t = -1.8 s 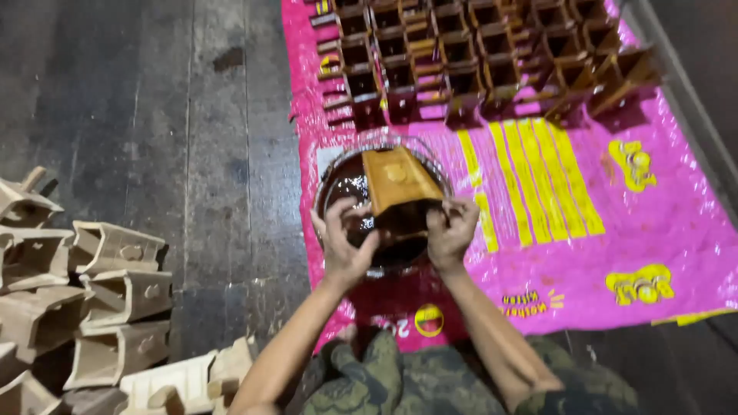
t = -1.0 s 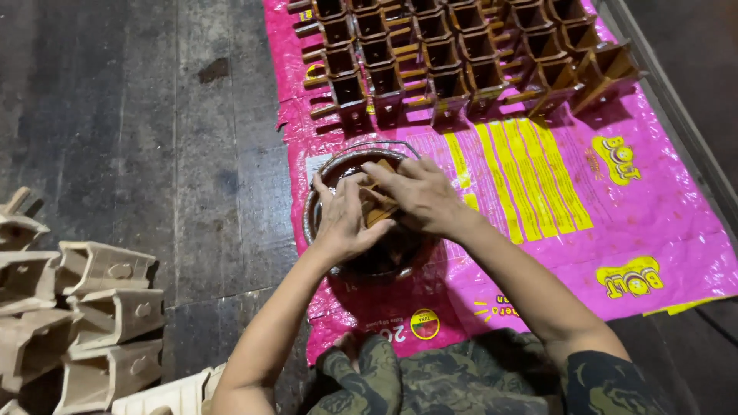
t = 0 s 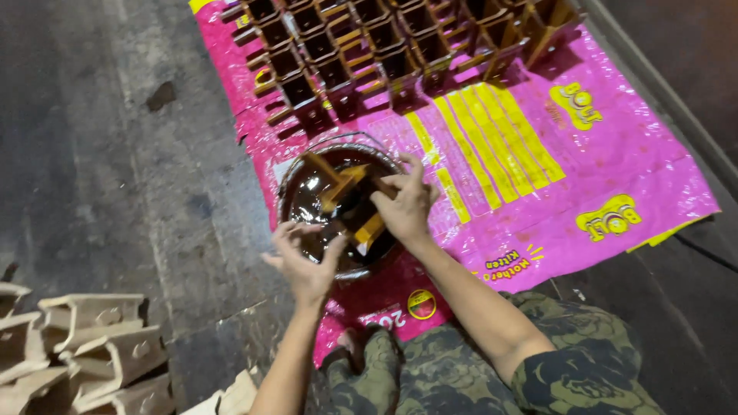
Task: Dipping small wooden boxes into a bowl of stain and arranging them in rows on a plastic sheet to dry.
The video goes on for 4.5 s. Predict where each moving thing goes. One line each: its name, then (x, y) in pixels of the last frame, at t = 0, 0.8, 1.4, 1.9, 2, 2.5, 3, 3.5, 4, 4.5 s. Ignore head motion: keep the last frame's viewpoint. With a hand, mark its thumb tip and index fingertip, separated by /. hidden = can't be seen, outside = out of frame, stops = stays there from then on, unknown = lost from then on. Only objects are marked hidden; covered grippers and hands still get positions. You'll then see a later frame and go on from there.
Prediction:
left hand: (350, 239)/(300, 226) (340, 250)/(302, 231) (349, 245)/(307, 222) (343, 243)/(299, 215) (342, 245)/(298, 213) (342, 245)/(301, 222) (338, 249)/(300, 222) (340, 244)/(304, 224) stops
right hand: (377, 199)/(401, 159) (397, 204)/(413, 171) (399, 201)/(421, 183) (375, 199)/(399, 182) (389, 205)/(414, 185) (381, 207)/(407, 187) (384, 205)/(401, 186) (378, 202)/(395, 186) (381, 197)/(402, 179) (375, 203)/(396, 183)

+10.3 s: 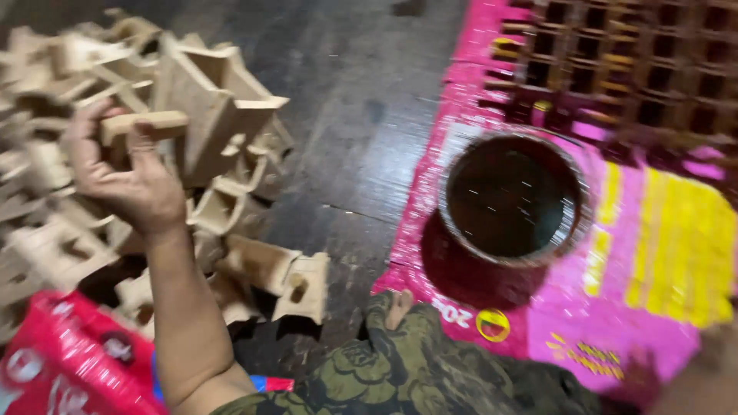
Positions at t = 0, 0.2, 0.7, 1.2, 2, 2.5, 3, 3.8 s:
small wooden box with peg handle: (213, 110) (426, 139) (545, 200) (529, 202) (519, 203) (533, 198) (539, 192) (539, 180)
left hand: (135, 117)/(120, 110) (362, 121)/(356, 116) (517, 185)/(509, 175) (514, 199)/(509, 184) (523, 210)/(531, 198) (518, 198)/(514, 184) (508, 200)/(495, 187) (496, 223)/(479, 202)
right hand: outside outside (737, 361)/outside (689, 335)/(712, 336) (672, 333)/(695, 331) (656, 306)/(676, 302) (578, 212)/(588, 218) (557, 192)/(582, 203)

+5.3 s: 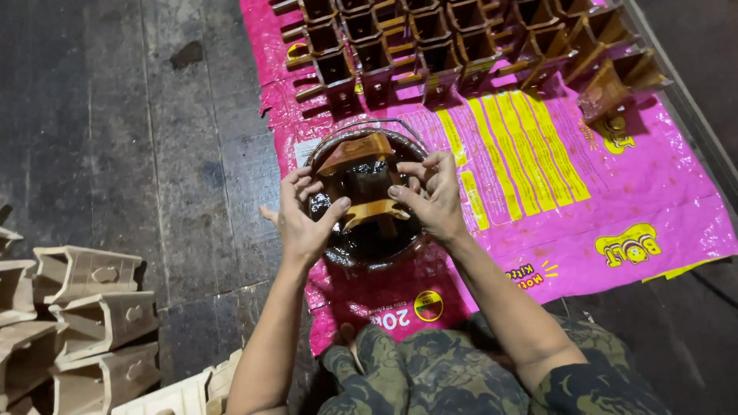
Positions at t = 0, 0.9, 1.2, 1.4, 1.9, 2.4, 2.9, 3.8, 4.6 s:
small wooden box with peg handle: (362, 182) (369, 140) (379, 162) (364, 188) (367, 181) (366, 173) (378, 182) (381, 173) (384, 179)
left hand: (349, 202)/(308, 173) (350, 190)/(296, 180) (364, 207)/(320, 197) (356, 212)/(317, 195) (353, 213)/(312, 192) (355, 221)/(315, 199) (362, 228)/(332, 212) (370, 198)/(328, 170) (392, 199)/(370, 152)
right hand: (393, 188)/(427, 163) (412, 159)/(453, 115) (412, 179)/(449, 152) (396, 187)/(423, 167) (393, 189)/(415, 172) (398, 196)/(417, 176) (408, 210)/(427, 188) (419, 186)/(437, 166) (386, 168)/(369, 138)

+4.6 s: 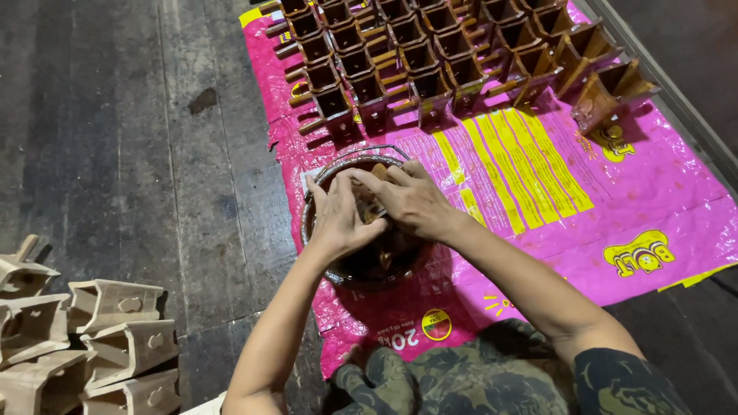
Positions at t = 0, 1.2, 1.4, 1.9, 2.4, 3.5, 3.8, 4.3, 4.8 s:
small wooden box with peg handle: (375, 205) (385, 210) (382, 213) (380, 220) (382, 218) (383, 213) (384, 215) (375, 201) (377, 202)
left hand: (385, 223)/(361, 181) (386, 247)/(340, 222) (379, 246)/(330, 223) (366, 246)/(328, 224) (369, 247)/(332, 224) (374, 247)/(337, 228) (375, 249)/(344, 233) (369, 241)/(337, 231) (371, 241)/(339, 232)
right hand: (376, 196)/(356, 170) (407, 213)/(432, 182) (406, 215)/(425, 185) (409, 214)/(430, 190) (406, 212)/(429, 193) (409, 213)/(435, 198) (414, 213)/(438, 202) (403, 208)/(424, 197) (409, 208)/(432, 198)

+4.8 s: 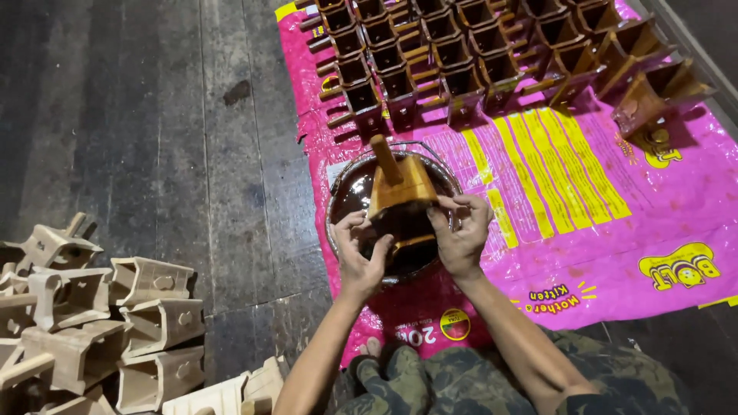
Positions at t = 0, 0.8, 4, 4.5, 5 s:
small wooden box with peg handle: (75, 352) (75, 352) (75, 352) (74, 344) outside
left hand: (394, 241)/(364, 230) (393, 233)/(366, 222) (143, 286)/(114, 291) (36, 355)/outside outside
right hand: (435, 209)/(459, 201) (428, 206)/(460, 186) unknown

